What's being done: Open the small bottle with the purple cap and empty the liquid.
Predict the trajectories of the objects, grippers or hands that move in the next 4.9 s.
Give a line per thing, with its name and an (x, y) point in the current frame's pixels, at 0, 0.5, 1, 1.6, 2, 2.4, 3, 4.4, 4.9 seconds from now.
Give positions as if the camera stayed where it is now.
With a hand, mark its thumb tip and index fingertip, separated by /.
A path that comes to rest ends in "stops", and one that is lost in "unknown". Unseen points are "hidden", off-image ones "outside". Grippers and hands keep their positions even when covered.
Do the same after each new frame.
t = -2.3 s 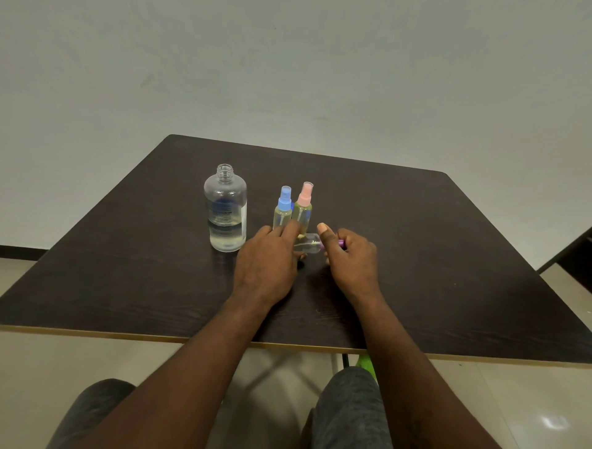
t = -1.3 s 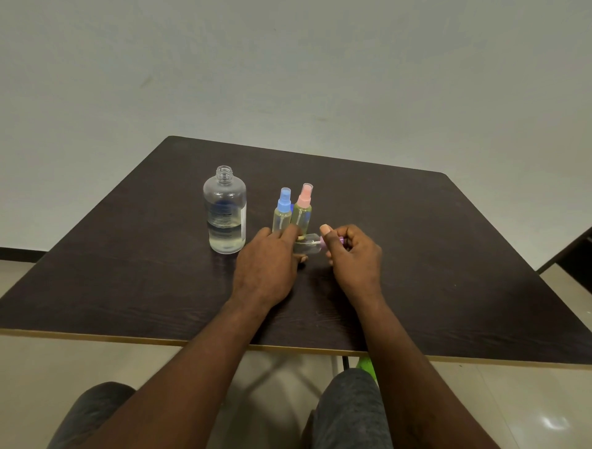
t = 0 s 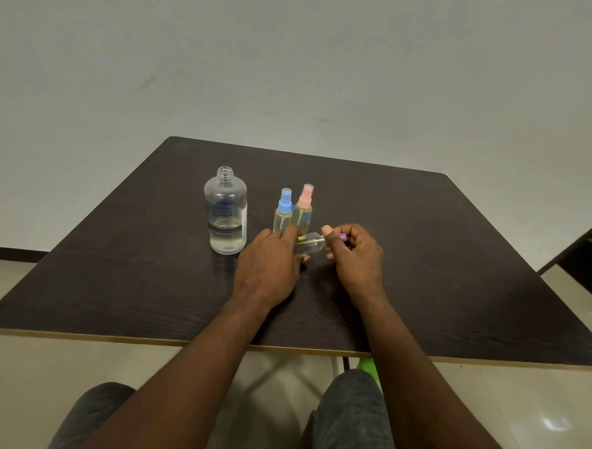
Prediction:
small clear bottle: (305, 244) (309, 242) (305, 239) (306, 242) (302, 237) (298, 229) (296, 229) (296, 227) (303, 231)
purple spray cap with tube: (339, 237) (368, 224) (363, 224) (365, 223) (378, 226) (345, 229) (323, 235) (333, 237) (331, 233)
left hand: (306, 250)/(297, 229) (311, 249)/(299, 228) (309, 246)/(294, 224) (306, 248)/(298, 223) (302, 245)/(292, 222) (303, 240)/(288, 227) (301, 237)/(285, 223) (301, 234)/(285, 223) (309, 240)/(295, 220)
right hand: (328, 228)/(332, 234) (364, 220)/(371, 223) (360, 223)/(365, 218) (367, 224)/(370, 215) (384, 224)/(389, 219) (355, 223)/(362, 224) (326, 223)/(329, 221) (338, 224)/(339, 223) (333, 222)/(337, 221)

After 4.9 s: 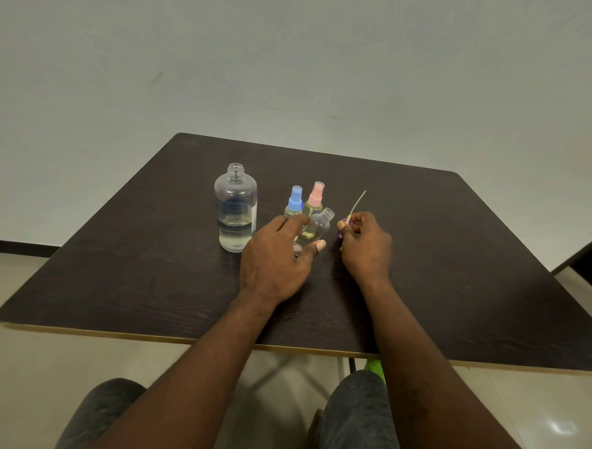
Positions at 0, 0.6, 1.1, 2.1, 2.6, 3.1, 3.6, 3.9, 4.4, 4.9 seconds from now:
purple spray cap with tube: (341, 232) (326, 230) (341, 236) (342, 226) stops
right hand: (343, 221)/(347, 219) (327, 236)/(333, 217) (332, 239)/(336, 235) (343, 230)/(345, 215) (339, 234)/(345, 218) (336, 226)/(346, 222) (338, 228)/(349, 224) (339, 231)/(345, 219) (336, 230)/(348, 221) (337, 227)/(351, 220)

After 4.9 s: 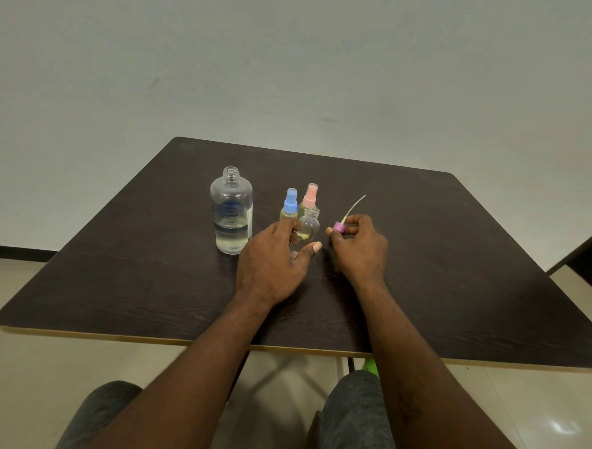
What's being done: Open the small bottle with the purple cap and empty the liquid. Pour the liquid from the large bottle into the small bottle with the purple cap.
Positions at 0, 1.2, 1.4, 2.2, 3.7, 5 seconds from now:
small clear bottle: (306, 231) (314, 239) (315, 240) (303, 251) (306, 247) (307, 245)
purple spray cap with tube: (339, 228) (319, 224) stops
large clear bottle: (232, 213) (232, 213) (232, 213) (232, 212) (251, 223) (255, 219)
left hand: (319, 240)/(298, 227) (312, 250)/(301, 226) (312, 259)/(294, 237) (255, 232)/(220, 206) (239, 242)/(233, 198) (242, 239)/(240, 194)
right hand: (332, 228)/(347, 221) (309, 245)/(314, 226) (310, 244)/(317, 228) (295, 254)/(307, 243) (298, 250)/(310, 231) (300, 248)/(313, 225)

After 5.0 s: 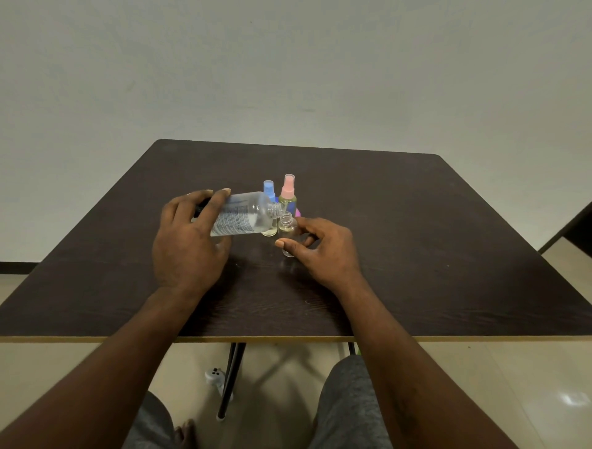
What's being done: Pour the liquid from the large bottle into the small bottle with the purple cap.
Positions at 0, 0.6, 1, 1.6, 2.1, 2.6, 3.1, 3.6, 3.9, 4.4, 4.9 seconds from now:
large clear bottle: (233, 214) (233, 210) (234, 206) (236, 203) (236, 203) (237, 209) (236, 208) (235, 205) stops
left hand: (223, 235)/(216, 190) (219, 228)/(217, 184) (216, 222)/(218, 178) (213, 215)/(218, 174) (212, 214)/(218, 174) (221, 228)/(219, 183) (218, 226)/(220, 180) (216, 222)/(219, 178) (214, 221)/(219, 176) (214, 218)/(221, 175) (212, 216)/(221, 173)

